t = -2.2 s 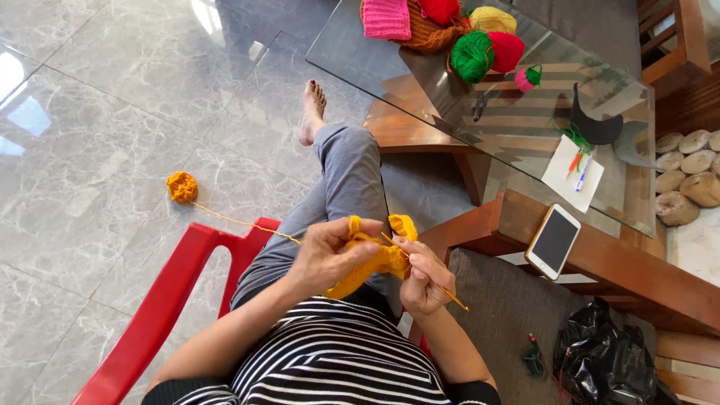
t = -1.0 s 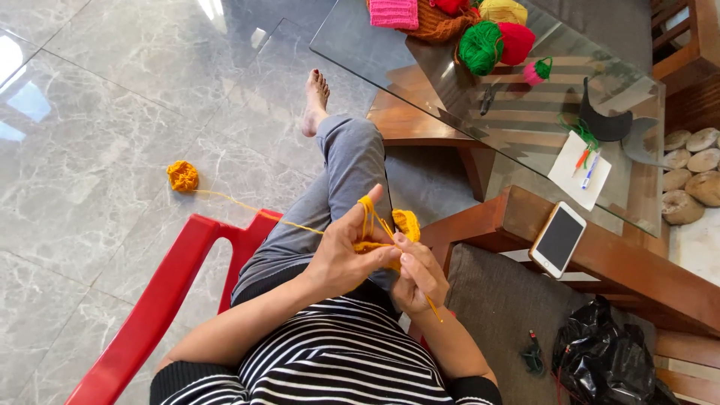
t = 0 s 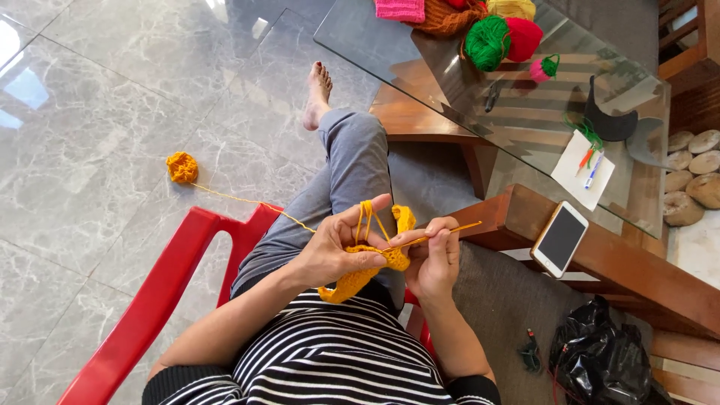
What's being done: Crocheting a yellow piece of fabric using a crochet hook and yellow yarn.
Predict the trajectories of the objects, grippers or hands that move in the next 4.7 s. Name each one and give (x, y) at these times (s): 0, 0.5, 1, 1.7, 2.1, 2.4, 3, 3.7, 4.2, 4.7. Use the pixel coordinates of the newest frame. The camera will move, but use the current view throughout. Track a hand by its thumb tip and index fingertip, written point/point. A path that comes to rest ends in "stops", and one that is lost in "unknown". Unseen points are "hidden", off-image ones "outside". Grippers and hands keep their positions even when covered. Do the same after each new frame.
yellow crocheted fabric: (374, 262) (369, 261) (372, 252) (375, 255) (372, 261) (385, 253) (386, 272) (391, 281) (378, 240) (358, 236)
golden crochet hook: (428, 236) (434, 241) (420, 286) (440, 274) (440, 252) (438, 257) (446, 269) (455, 254) (422, 199) (413, 208)
left hand: (386, 266)/(390, 196) (378, 265)/(389, 202) (381, 252)/(380, 197) (380, 253)/(383, 202) (385, 253)/(388, 208) (389, 250)/(392, 210) (399, 296)/(407, 185) (325, 182)/(324, 195) (350, 194)/(330, 190) (355, 174)/(331, 179)
right hand: (451, 233)/(437, 234) (454, 237)/(438, 241) (400, 285)/(402, 272) (449, 283)/(430, 264) (456, 253)/(438, 249) (443, 259)/(430, 248) (443, 270)/(427, 262) (471, 253)/(453, 252) (431, 193)/(418, 194) (414, 202)/(400, 204)

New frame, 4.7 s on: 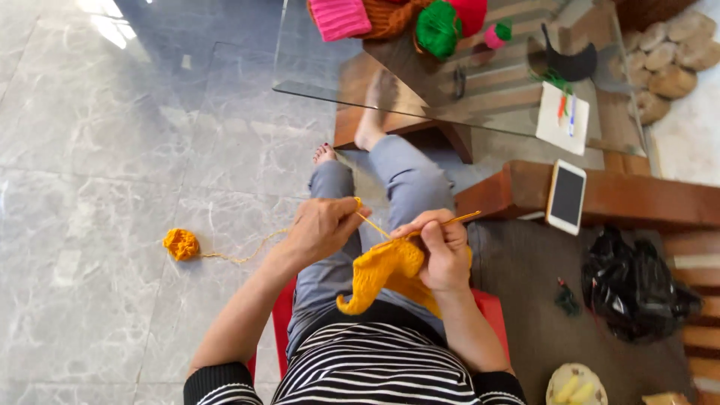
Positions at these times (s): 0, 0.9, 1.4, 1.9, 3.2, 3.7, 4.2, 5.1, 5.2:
yellow crocheted fabric: (389, 270) (383, 261) (378, 259) (383, 253) (376, 266) (385, 258) (373, 262) (373, 274) (374, 273)
golden crochet hook: (430, 228) (424, 249) (404, 258) (415, 242) (441, 242) (430, 248) (436, 253) (422, 258) (425, 257)
left hand: (367, 214)/(345, 224) (392, 255)/(384, 197) (389, 240)/(377, 198) (384, 240)/(375, 197) (377, 248)/(374, 234) (391, 251)/(361, 183) (356, 230)/(357, 171) (388, 264)/(357, 178) (386, 261)/(356, 176)
right hand: (429, 223)/(416, 228) (423, 249)/(414, 242) (392, 246)/(389, 242) (416, 242)/(406, 233) (452, 240)/(437, 242) (434, 251)/(421, 245) (441, 255)/(428, 248) (421, 263)/(409, 255) (427, 263)/(414, 253)

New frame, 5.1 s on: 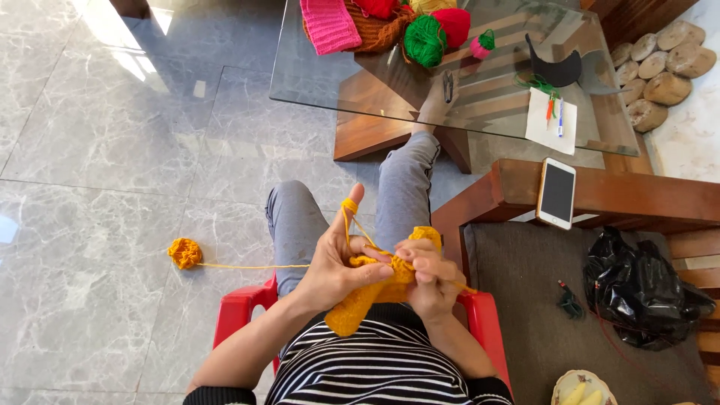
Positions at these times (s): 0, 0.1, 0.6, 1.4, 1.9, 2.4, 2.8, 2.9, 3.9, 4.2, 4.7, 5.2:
yellow crocheted fabric: (378, 286) (378, 285) (380, 283) (367, 288) (362, 291) (386, 269) (372, 281) (375, 279) (375, 275) (382, 270) (378, 269) (376, 268)
golden crochet hook: (425, 268) (429, 266) (439, 280) (438, 299) (432, 295) (434, 276) (468, 275) (464, 258) (403, 262) hidden hidden hidden
left hand: (392, 276)/(357, 191) (390, 272)/(356, 189) (390, 267)/(371, 193) (367, 269)/(380, 229) (367, 277)/(382, 239) (371, 255)/(367, 247) (372, 268)/(374, 232) (378, 265)/(376, 230) (380, 258)/(380, 239) (368, 249)/(372, 253) (377, 254)/(376, 240) (379, 254)/(380, 240)
right hand: (425, 273)/(412, 265) (431, 273)/(417, 263) (436, 284)/(427, 273) (426, 305)/(418, 299) (423, 299)/(412, 294) (419, 275)/(416, 269) (455, 274)/(444, 270) (454, 253)/(438, 252) (393, 249)/(390, 252) (389, 248)/(387, 257) (398, 246)/(394, 243) (395, 238)/(393, 250)

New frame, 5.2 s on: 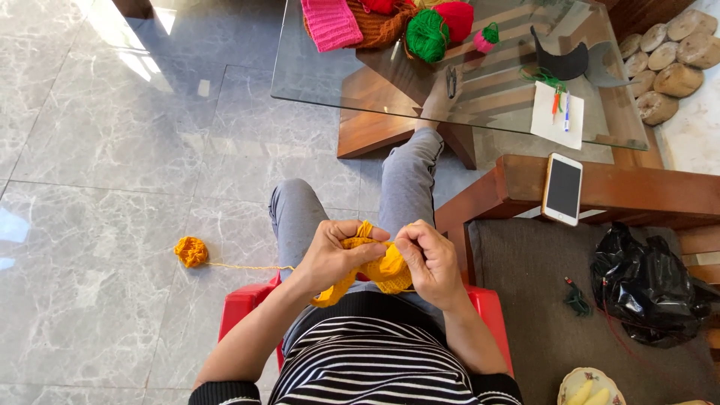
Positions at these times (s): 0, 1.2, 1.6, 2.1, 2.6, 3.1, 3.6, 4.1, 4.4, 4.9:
yellow crocheted fabric: (380, 264) (369, 273) (380, 270) (387, 269) (383, 278) (380, 282) (386, 284) (383, 281) stops
golden crochet hook: hidden (435, 254) (424, 247) (435, 265) (437, 270) (444, 274) (439, 286) (440, 281) (445, 242) (456, 246)
left hand: (383, 251)/(384, 237) (377, 235)/(385, 226) (383, 256)/(365, 195) (383, 263)/(346, 188) (363, 235)/(365, 205) (394, 270)/(379, 197) (394, 259)/(356, 192) (401, 269)/(373, 193) (394, 266)/(385, 199) (389, 264)/(385, 203)
right hand: (399, 235)/(397, 247) (439, 256)/(416, 245) (403, 239)/(400, 236) (404, 252)/(400, 246) (411, 251)/(409, 248) (420, 267)/(415, 262) (407, 269)/(404, 263) (422, 257)/(413, 252) (435, 242)/(428, 245) (441, 245)/(434, 245)

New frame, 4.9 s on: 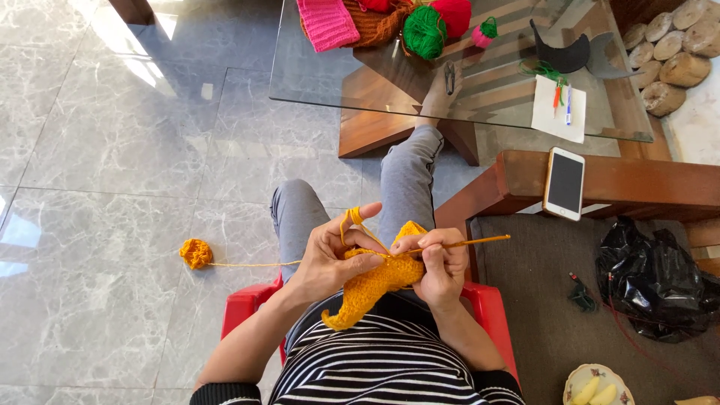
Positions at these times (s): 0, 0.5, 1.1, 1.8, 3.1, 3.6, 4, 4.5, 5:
golden crochet hook: (452, 245) (425, 296) (442, 279) (446, 258) (448, 265) (425, 275) (430, 268) (433, 276) (427, 277)
left hand: (385, 265)/(380, 203) (379, 252)/(376, 217) (381, 260)/(381, 213) (386, 258)/(384, 223) (341, 251)/(368, 269) (390, 263)/(390, 253) (392, 267)/(390, 243) (387, 264)/(369, 218) (395, 268)/(389, 221)
right hand: (437, 244)/(430, 244) (396, 273)/(392, 268) (414, 266)/(408, 260) (422, 253)/(417, 255) (421, 265)/(416, 261) (402, 262)/(400, 253) (402, 256)/(400, 251) (406, 263)/(394, 257) (410, 266)/(407, 266)

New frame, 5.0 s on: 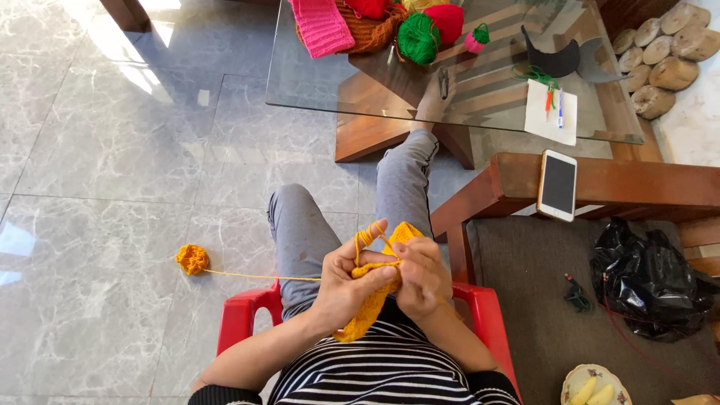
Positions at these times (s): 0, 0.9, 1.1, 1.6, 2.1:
yellow crocheted fabric: (378, 286) (378, 275) (377, 277) (375, 281) (377, 268)
golden crochet hook: (423, 278) (446, 270) (446, 264) (428, 267) (448, 271)
left hand: (392, 269)/(385, 223) (381, 270)/(385, 231) (380, 271)/(387, 237) (389, 266)/(382, 222) (364, 231)/(368, 222)
right hand: (406, 268)/(404, 267) (434, 268)/(418, 266) (437, 264)/(421, 263) (402, 260)/(403, 257) (434, 255)/(426, 254)

